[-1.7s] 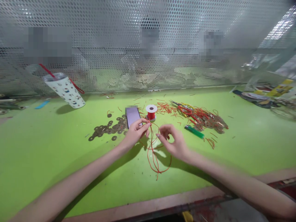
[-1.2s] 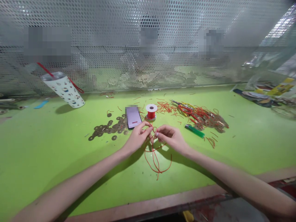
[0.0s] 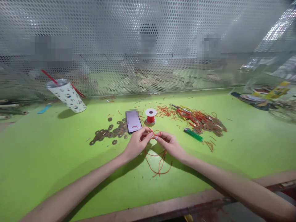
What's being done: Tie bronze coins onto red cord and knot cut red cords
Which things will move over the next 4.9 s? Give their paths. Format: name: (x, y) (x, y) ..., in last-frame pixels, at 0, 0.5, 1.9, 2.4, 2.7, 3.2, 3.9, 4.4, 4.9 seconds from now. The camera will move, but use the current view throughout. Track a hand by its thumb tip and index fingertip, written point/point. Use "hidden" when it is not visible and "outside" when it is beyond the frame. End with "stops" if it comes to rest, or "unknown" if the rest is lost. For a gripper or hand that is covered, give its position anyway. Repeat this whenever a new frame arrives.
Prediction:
red knotted cord: (154, 134) (157, 135) (160, 129) (159, 134) (156, 134) (155, 134) (155, 136) stops
left hand: (154, 133)/(152, 136) (156, 133)/(156, 133) (147, 146)/(145, 157) (159, 137)/(160, 136) (157, 134)/(154, 135) (157, 135)/(153, 138) (159, 136)/(155, 141) (157, 134)/(155, 139) (156, 136)/(153, 142)
right hand: (154, 137)/(153, 140) (156, 134)/(157, 139) (161, 128)/(162, 132) (157, 133)/(157, 138) (154, 138)/(154, 141) (161, 132)/(157, 132) (157, 137)/(158, 132) (156, 137)/(156, 134) (156, 140)/(156, 139)

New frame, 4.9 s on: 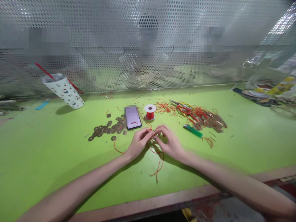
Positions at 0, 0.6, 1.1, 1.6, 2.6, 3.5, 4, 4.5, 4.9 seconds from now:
left hand: (156, 132)/(152, 138) (153, 129)/(149, 136) (157, 134)/(153, 138) (156, 140)/(151, 139) (148, 132)/(147, 134) (157, 133)/(153, 135) (157, 134)/(154, 137) (154, 136)/(151, 137) (149, 131)/(150, 132)
right hand: (156, 136)/(155, 136) (176, 118)/(176, 114) (155, 133)/(156, 137) (157, 128)/(156, 132) (156, 130)/(155, 133) (152, 137)/(152, 139) (146, 144)/(147, 150) (155, 131)/(156, 137) (155, 132)/(155, 138)

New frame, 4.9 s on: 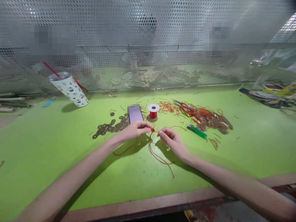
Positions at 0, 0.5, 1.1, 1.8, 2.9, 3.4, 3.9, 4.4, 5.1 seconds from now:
left hand: (152, 130)/(153, 132) (154, 130)/(154, 133) (158, 134)/(158, 136) (160, 134)/(156, 137) (156, 130)/(154, 131) (154, 127)/(154, 130) (155, 128)/(154, 130) (157, 129)/(155, 131) (156, 130)/(156, 132)
right hand: (159, 131)/(158, 137) (159, 132)/(158, 135) (158, 131)/(157, 133) (159, 131)/(159, 133) (162, 128)/(161, 131) (161, 128)/(162, 134) (159, 130)/(161, 134) (159, 132)/(157, 134) (160, 130)/(160, 135)

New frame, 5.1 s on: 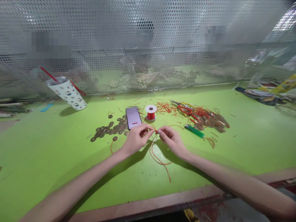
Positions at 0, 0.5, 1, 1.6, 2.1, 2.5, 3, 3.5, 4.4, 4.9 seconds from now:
left hand: (153, 131)/(154, 133) (155, 131)/(156, 133) (158, 138)/(157, 139) (160, 136)/(157, 138) (156, 132)/(154, 134) (156, 134)/(153, 135) (157, 132)/(153, 134) (158, 130)/(155, 133) (157, 132)/(153, 135) (155, 131)/(152, 133)
right hand: (158, 131)/(158, 136) (157, 133)/(155, 136) (155, 135)/(154, 133) (158, 131)/(158, 132) (157, 132)/(157, 134) (153, 137)/(152, 135) (150, 135)/(151, 139) (151, 137)/(153, 139) (151, 138)/(153, 141) (154, 128)/(157, 135)

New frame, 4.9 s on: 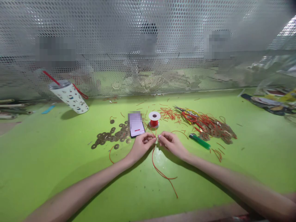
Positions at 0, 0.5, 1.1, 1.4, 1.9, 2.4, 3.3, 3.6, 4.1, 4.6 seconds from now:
red knotted cord: (155, 139) (155, 137) (155, 138) (156, 138) (155, 138) (160, 135) (156, 138) (154, 137) (155, 137) (152, 136)
left hand: (158, 139)/(155, 140) (156, 138)/(155, 139) (156, 137)/(155, 140) (156, 138)/(155, 141) (155, 137)/(154, 140) (158, 145)/(158, 147) (154, 139)/(157, 135) (152, 137)/(156, 135) (158, 140)/(156, 137) (155, 138)/(153, 135)
right hand: (157, 136)/(160, 143) (158, 134)/(160, 142) (158, 135)/(159, 143) (160, 132)/(159, 135) (155, 140)/(154, 141) (158, 133)/(159, 136) (154, 141)/(153, 143) (157, 138)/(155, 137) (159, 137)/(157, 132) (158, 137)/(157, 134)

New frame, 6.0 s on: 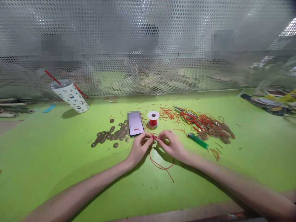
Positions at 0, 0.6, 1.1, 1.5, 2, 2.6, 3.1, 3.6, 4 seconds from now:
left hand: (154, 138)/(153, 141) (154, 139)/(152, 140) (154, 138)/(152, 137) (154, 138)/(153, 137) (154, 138)/(152, 138) (154, 137)/(152, 135) (155, 140)/(154, 141) (148, 140)/(148, 143) (143, 152)/(143, 154)
right hand: (157, 140)/(159, 142) (157, 140)/(157, 142) (156, 139)/(159, 141) (154, 140)/(155, 140) (156, 138)/(155, 140) (157, 137)/(156, 139) (156, 139)/(156, 140) (159, 134)/(159, 136) (159, 134)/(159, 135)

